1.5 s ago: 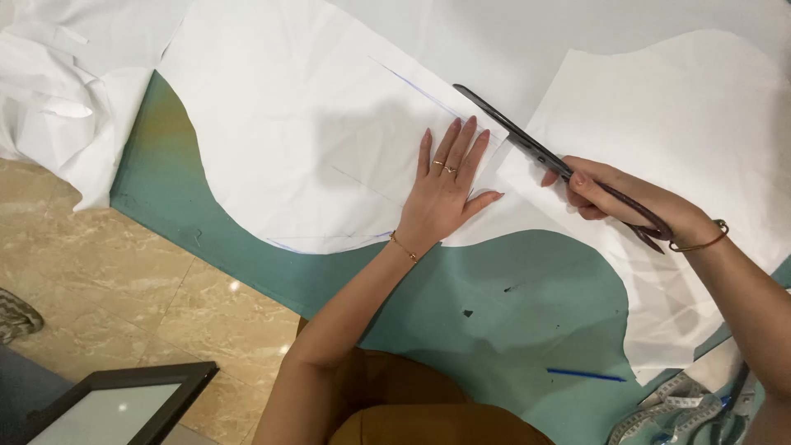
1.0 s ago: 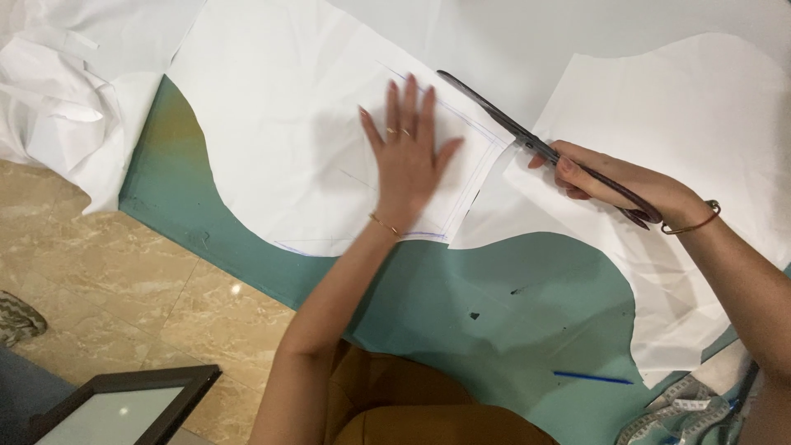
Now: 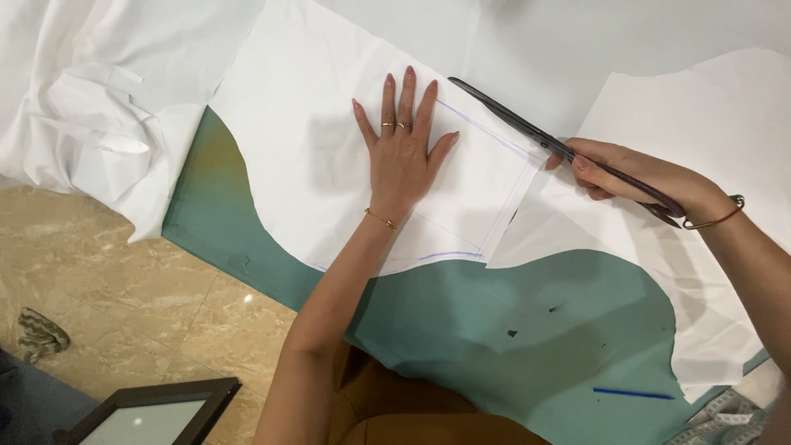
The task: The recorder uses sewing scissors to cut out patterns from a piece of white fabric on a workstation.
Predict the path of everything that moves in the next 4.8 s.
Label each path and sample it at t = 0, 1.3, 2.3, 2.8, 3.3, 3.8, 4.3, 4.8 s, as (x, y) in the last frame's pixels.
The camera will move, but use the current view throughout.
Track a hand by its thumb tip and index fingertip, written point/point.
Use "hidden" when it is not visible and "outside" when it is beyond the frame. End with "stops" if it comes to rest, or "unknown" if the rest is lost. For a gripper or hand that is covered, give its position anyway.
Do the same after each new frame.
large scissors with dark red handles: (560, 150) (527, 111) (480, 79) (450, 64) (436, 58) (426, 54) (429, 60) (562, 261)
left hand: (456, 132)/(432, 83) (409, 100)/(381, 50) (377, 85)/(342, 35) (382, 83)/(337, 31) (387, 83)/(338, 29) (387, 84)/(336, 28) (391, 80)/(340, 26) (422, 99)/(382, 37)
right hand: (564, 162)/(551, 173) (525, 128)/(525, 144) (483, 103)/(493, 117) (462, 90)/(466, 100) (447, 78)/(456, 97) (436, 80)/(448, 94) (434, 84)/(455, 98) (529, 289)/(566, 281)

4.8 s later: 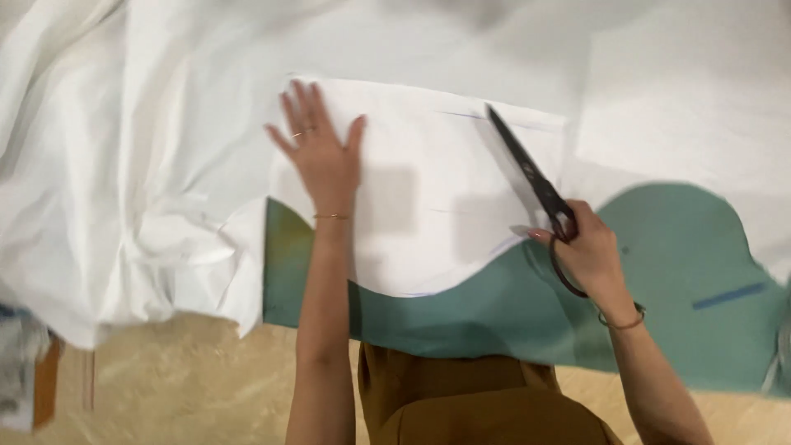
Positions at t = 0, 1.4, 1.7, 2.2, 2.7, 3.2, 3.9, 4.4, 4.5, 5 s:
large scissors with dark red handles: (545, 194) (691, 424) stops
thin blue pen: (728, 297) (741, 308) (740, 299) (616, 402) (499, 367) (495, 343) (559, 419) (505, 401) (499, 402) (470, 396)
white fabric sleeve piece with blue markings: (414, 179) (414, 179) (414, 179) (414, 179) (411, 206) (416, 211) (436, 229) (447, 266) stops
left hand: (363, 117)/(308, 85) (439, 339)/(450, 325) (451, 327)/(462, 310) (430, 329)/(441, 323) (443, 321)/(430, 321) (446, 315)/(433, 312) (440, 363)/(440, 350) (422, 367)/(427, 364) stops
right hand: (532, 233)/(562, 212) (766, 318)/(768, 310) (764, 312)/(765, 317) (592, 375)/(599, 376) (483, 339)/(486, 340) (485, 321)/(486, 322) (551, 386)/(542, 376) (490, 374)/(479, 370) (484, 376)/(473, 372) (455, 370)/(450, 370)

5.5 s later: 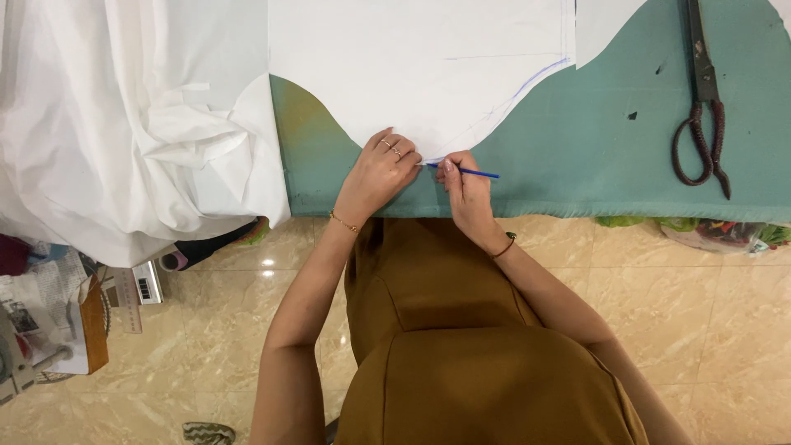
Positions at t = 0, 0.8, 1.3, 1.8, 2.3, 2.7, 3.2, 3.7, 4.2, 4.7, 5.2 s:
thin blue pen: (462, 171) (467, 168) (463, 171) (458, 170) (483, 167) (578, 180) (629, 168) (732, 118) (728, 101) (738, 154) (738, 154)
white fabric sleeve piece with blue markings: (420, 57) (420, 57) (420, 57) (420, 57) (420, 57) (420, 57) (423, 45) (487, 32) (489, 25) (652, 117) (637, 130)
left hand: (414, 166)/(415, 159) (412, 162)/(413, 160) (416, 157)/(413, 156) (416, 157)/(413, 156) (422, 156)/(414, 150) (336, 100)/(291, 67) (319, 51)/(279, 39) (534, 58)/(521, 45) (436, 36)/(415, 26) (601, 135)/(599, 119) (577, 144)/(573, 109)
right hand: (448, 162)/(443, 167) (451, 158)/(447, 164) (447, 162)/(443, 166) (443, 161)/(440, 168) (473, 165)/(465, 183) (568, 176)/(555, 182) (621, 156)/(609, 163) (716, 128)/(729, 121) (715, 106)/(746, 82) (676, 143)/(598, 114) (630, 178)/(590, 168)

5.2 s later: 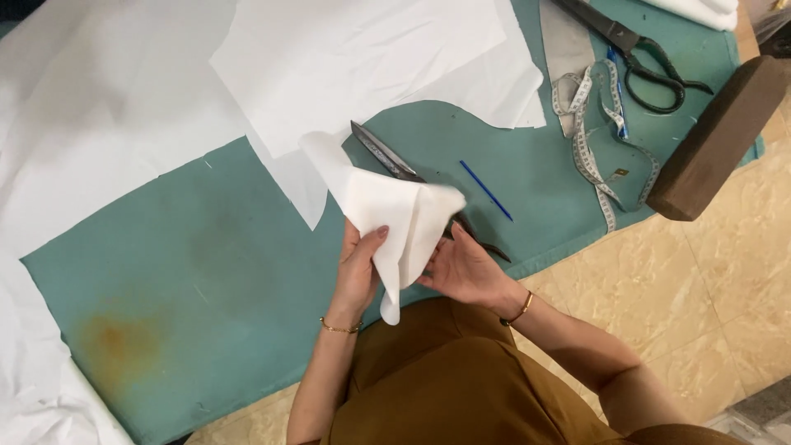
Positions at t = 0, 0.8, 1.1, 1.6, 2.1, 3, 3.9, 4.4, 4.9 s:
large scissors with dark red handles: (420, 183) (420, 183) (420, 183) (505, 193) (363, 265) (360, 204) outside outside outside
white fabric sleeve piece with blue markings: (393, 222) outside outside stops
left hand: (384, 230)/(374, 196) (299, 229)/(281, 215) (280, 236)/(250, 227) (265, 218)/(219, 206) (388, 218)/(377, 184) (387, 167)/(366, 124) (523, 71)/(507, 30) (399, 36)/(406, 19) (448, 58)/(427, 17)

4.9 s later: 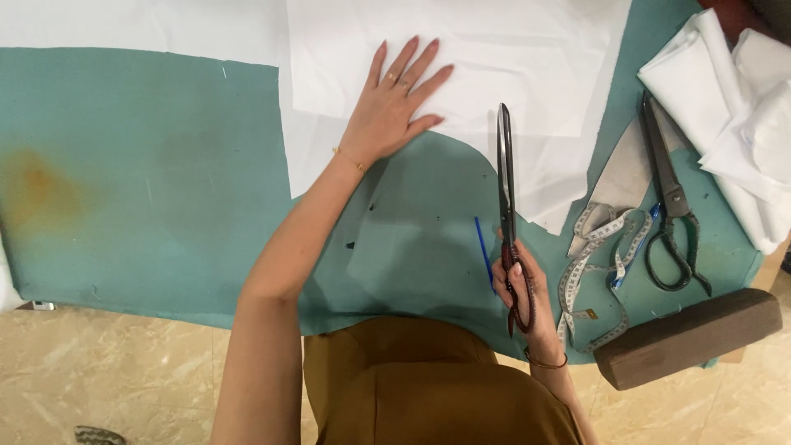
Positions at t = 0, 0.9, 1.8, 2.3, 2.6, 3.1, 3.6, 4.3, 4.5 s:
large scissors with dark red handles: (508, 225) (442, 195) (402, 212) (358, 229) (314, 210) (308, 204) (299, 199) (307, 193) (307, 192)
left hand: (444, 119)/(449, 65) (371, 173)/(365, 149) (327, 159)/(318, 145) (305, 140)/(305, 125) (312, 116)/(317, 100) (312, 108)/(315, 104) (310, 108)/(309, 103) stops
right hand: (513, 262)/(498, 230) (472, 206)/(467, 239) (420, 234)/(401, 241) (366, 258)/(344, 248) (315, 239)/(300, 222) (297, 230)/(298, 213) (288, 220)/(297, 195) (294, 207)/(300, 188) (286, 208)/(297, 189)

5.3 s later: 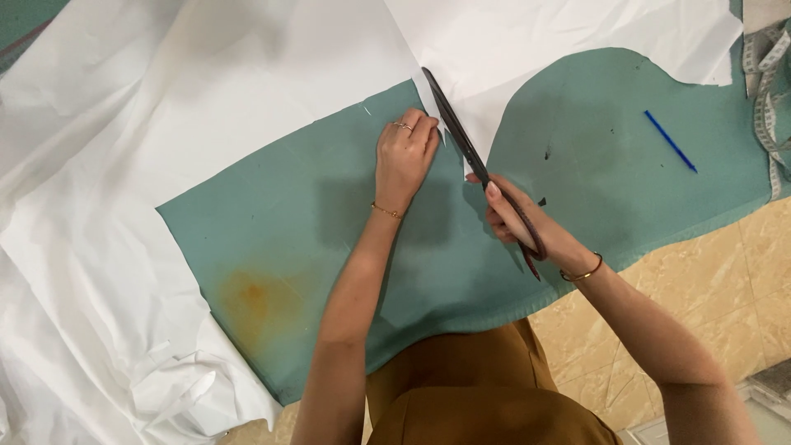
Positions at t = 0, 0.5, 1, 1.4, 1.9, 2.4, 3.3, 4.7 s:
large scissors with dark red handles: (480, 171) (471, 153) (462, 132) (454, 115) (445, 104) (446, 96) (538, 230) outside
left hand: (434, 128)/(432, 127) (433, 128)/(430, 128) (434, 130)/(432, 128) (433, 131)/(430, 131) (434, 138)/(431, 135) (435, 137)/(432, 135) (446, 68)/(425, 19) (744, 110)/(740, 69)
right hand: (487, 186)/(465, 186) (478, 168)/(459, 175) (470, 141)/(448, 158) (464, 122)/(442, 142) (453, 109)/(434, 135) (452, 106)/(440, 126) (566, 241)/(519, 232) outside/(776, 175)

